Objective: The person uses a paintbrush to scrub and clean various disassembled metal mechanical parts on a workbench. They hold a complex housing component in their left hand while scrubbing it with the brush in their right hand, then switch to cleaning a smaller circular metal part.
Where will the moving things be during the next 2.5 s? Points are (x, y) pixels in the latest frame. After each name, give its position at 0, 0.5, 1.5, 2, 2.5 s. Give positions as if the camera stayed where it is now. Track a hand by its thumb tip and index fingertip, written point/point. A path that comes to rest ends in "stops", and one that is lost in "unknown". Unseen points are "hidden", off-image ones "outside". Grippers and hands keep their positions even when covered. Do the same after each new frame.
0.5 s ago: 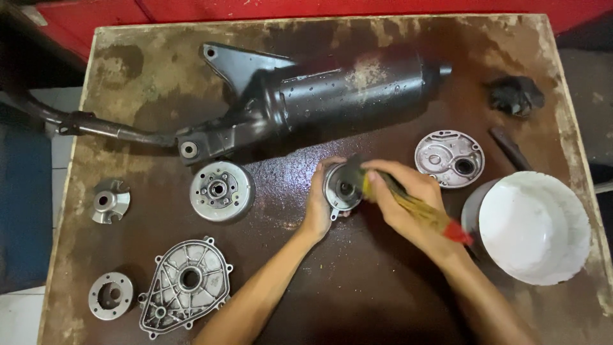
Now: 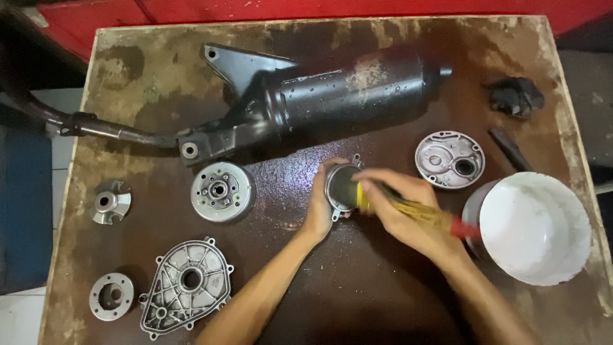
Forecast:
yellow paintbrush with red tip: (410, 210) (406, 220) (421, 207) (395, 202) (397, 198)
left hand: (317, 167)/(347, 166) (319, 168)/(346, 165) (364, 206)/(346, 161) (358, 214)/(334, 169) (352, 298)/(350, 251)
right hand: (360, 191)/(354, 180) (356, 202)/(347, 192) (384, 184)/(377, 176) (365, 186)/(355, 177) (365, 184)/(357, 176)

